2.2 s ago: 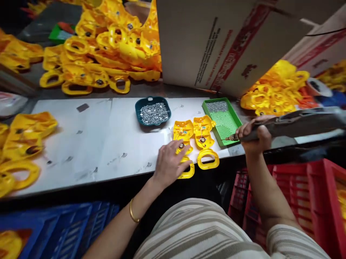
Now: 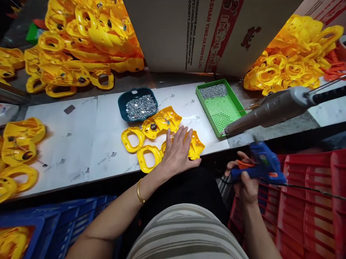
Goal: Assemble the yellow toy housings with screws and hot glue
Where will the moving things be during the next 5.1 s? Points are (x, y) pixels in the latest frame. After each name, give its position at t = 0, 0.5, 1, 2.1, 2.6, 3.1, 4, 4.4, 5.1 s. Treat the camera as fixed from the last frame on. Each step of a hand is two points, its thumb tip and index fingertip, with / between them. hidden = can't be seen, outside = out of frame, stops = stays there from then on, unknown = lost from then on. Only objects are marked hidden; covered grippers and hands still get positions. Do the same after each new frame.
blue hot glue gun: (261, 165) (227, 156) (226, 157) (228, 159) (236, 156) (208, 125) (202, 123) (200, 124) (270, 154)
left hand: (200, 158)/(193, 131) (198, 161)/(191, 133) (198, 160)/(193, 134) (198, 159)/(193, 133) (197, 162)/(190, 135) (185, 128)/(175, 107) (185, 129)/(177, 108) (185, 129)/(176, 108) (184, 127)/(175, 102)
right hand: (243, 169)/(239, 158) (220, 168)/(213, 165) (222, 169)/(216, 168) (221, 169)/(224, 181) (230, 168)/(223, 169) (202, 136)/(199, 137) (197, 134)/(199, 139) (196, 135)/(202, 142) (252, 155)/(250, 151)

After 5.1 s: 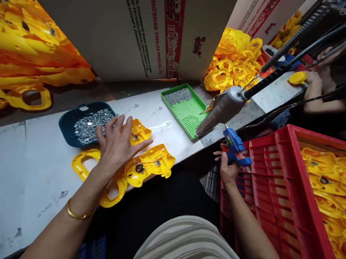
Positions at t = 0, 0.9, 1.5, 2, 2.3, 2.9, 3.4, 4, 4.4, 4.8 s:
blue hot glue gun: (234, 147) (219, 135) stops
yellow toy housing: (141, 168) (141, 168) (141, 168) (141, 168) (141, 168) (141, 168) (140, 176) (138, 182) (138, 171) (135, 170)
left hand: (152, 140)/(137, 115) (149, 174)/(133, 161) (149, 176)/(133, 161) (166, 159)/(167, 155) (164, 160)/(165, 160) (167, 159)/(167, 161) (166, 168)/(167, 169) (166, 170)/(164, 155) (161, 162)/(157, 148) (124, 157)/(126, 156)
right hand: (221, 151)/(220, 147) (201, 156)/(199, 153) (155, 152)/(156, 153) (168, 155)/(168, 154) (171, 153)/(169, 152) (172, 160)/(168, 154) (165, 165)/(163, 162) (162, 168)/(160, 163) (148, 128)/(147, 128) (125, 121)/(127, 125)

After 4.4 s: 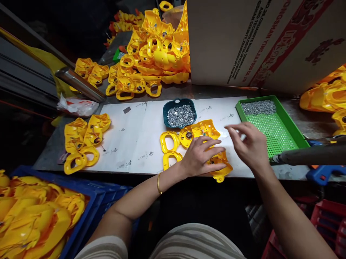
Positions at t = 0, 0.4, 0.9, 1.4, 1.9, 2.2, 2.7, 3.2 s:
yellow toy housing: (190, 135) (190, 135) (190, 135) (190, 135) (190, 135) (190, 135) (196, 135) (218, 131)
left hand: (225, 166)/(223, 151) (196, 145)/(196, 145) (193, 126)/(194, 125) (207, 124)/(207, 126) (212, 129)/(210, 132) (212, 130)/(210, 133) (212, 128)/(211, 130) (235, 135)/(228, 109)
right hand: (228, 129)/(223, 128) (200, 116)/(199, 119) (198, 116)/(200, 121) (210, 119)/(211, 125) (219, 128)/(214, 128) (215, 126)/(211, 134) (212, 123)/(212, 129) (233, 129)/(225, 123)

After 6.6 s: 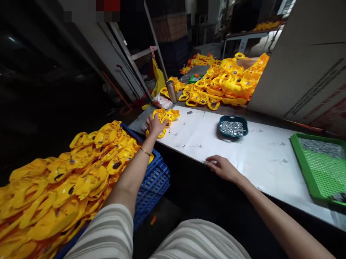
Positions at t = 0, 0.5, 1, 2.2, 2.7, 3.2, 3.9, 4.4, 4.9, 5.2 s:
yellow toy housing: (167, 121) (172, 121) (238, 139) (290, 177) (291, 175) (297, 175) (297, 175) (297, 175) (293, 174) (290, 175)
yellow toy housing: (157, 119) (164, 121) (219, 132) (251, 154) stops
small round speaker with wires: hidden hidden (234, 142) (293, 177) (291, 174) (294, 175) (279, 189) (287, 177) (281, 177) (276, 176)
left hand: (169, 122)/(163, 115) (173, 127)/(164, 121) (221, 149)/(213, 135) (283, 182)/(286, 176) (281, 179)/(283, 176) (300, 176)/(282, 178) (278, 171)/(282, 167) (280, 157)/(278, 152) (276, 180)/(281, 163) (268, 176)/(279, 161)
right hand: (209, 163)/(206, 161) (180, 136)/(181, 136) (227, 158)/(226, 149) (297, 175)/(293, 179) (297, 169)/(293, 176) (296, 180)/(297, 174) (282, 192)/(280, 187) (289, 181)/(288, 178) (284, 179)/(282, 176) (279, 178)/(276, 175)

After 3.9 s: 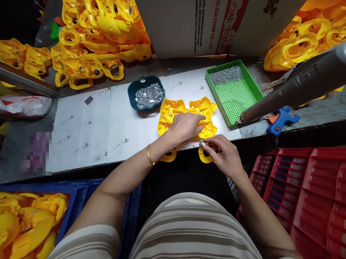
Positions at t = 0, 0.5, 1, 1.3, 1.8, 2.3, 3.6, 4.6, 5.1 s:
yellow toy housing: (205, 128) (205, 128) (205, 128) (202, 130) (202, 131) (201, 130) (204, 131) (202, 134) (200, 132)
small round speaker with wires: (203, 144) (207, 128) (204, 129) (201, 131) stops
left hand: (200, 126)/(203, 119) (196, 113)/(196, 106) (201, 135)/(201, 116) (195, 135)/(199, 115) (193, 135)/(199, 115) (198, 134)/(199, 117) (201, 119)/(202, 119) (208, 129)/(206, 133) (199, 143)/(194, 136)
right hand: (204, 146)/(203, 143) (208, 131)/(208, 127) (206, 130)/(205, 127) (203, 132)/(201, 129) (201, 133)/(200, 130) (204, 132)/(203, 130) (215, 121)/(215, 109) (210, 137)/(206, 137) (206, 139)/(205, 139)

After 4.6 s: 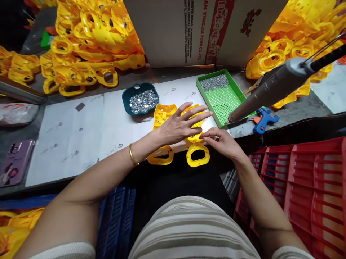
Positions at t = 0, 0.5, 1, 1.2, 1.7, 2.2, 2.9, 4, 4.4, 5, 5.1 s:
yellow toy housing: (162, 132) (162, 132) (162, 132) (162, 132) (163, 135) (164, 137) (157, 138) (165, 136) (166, 137) (164, 139) (162, 138)
small round speaker with wires: (166, 136) (166, 136) (166, 136) (166, 136) (166, 136) (166, 137) (154, 137) (163, 138) stops
left hand: (200, 130)/(200, 134) (193, 144)/(188, 138) (192, 152)/(188, 151) (192, 152)/(188, 152) (166, 144)/(163, 139) (167, 151)/(165, 150) (152, 135)/(155, 135) (162, 144)/(152, 124) (162, 142)/(151, 124) (158, 145)/(149, 128) (144, 151)/(141, 140)
right hand: (203, 138)/(200, 139) (199, 140)/(199, 140) (197, 142)/(196, 142) (197, 148)/(195, 142) (200, 145)/(196, 135) (168, 137)/(172, 140) (157, 136)/(158, 134) (164, 138)/(166, 136) stops

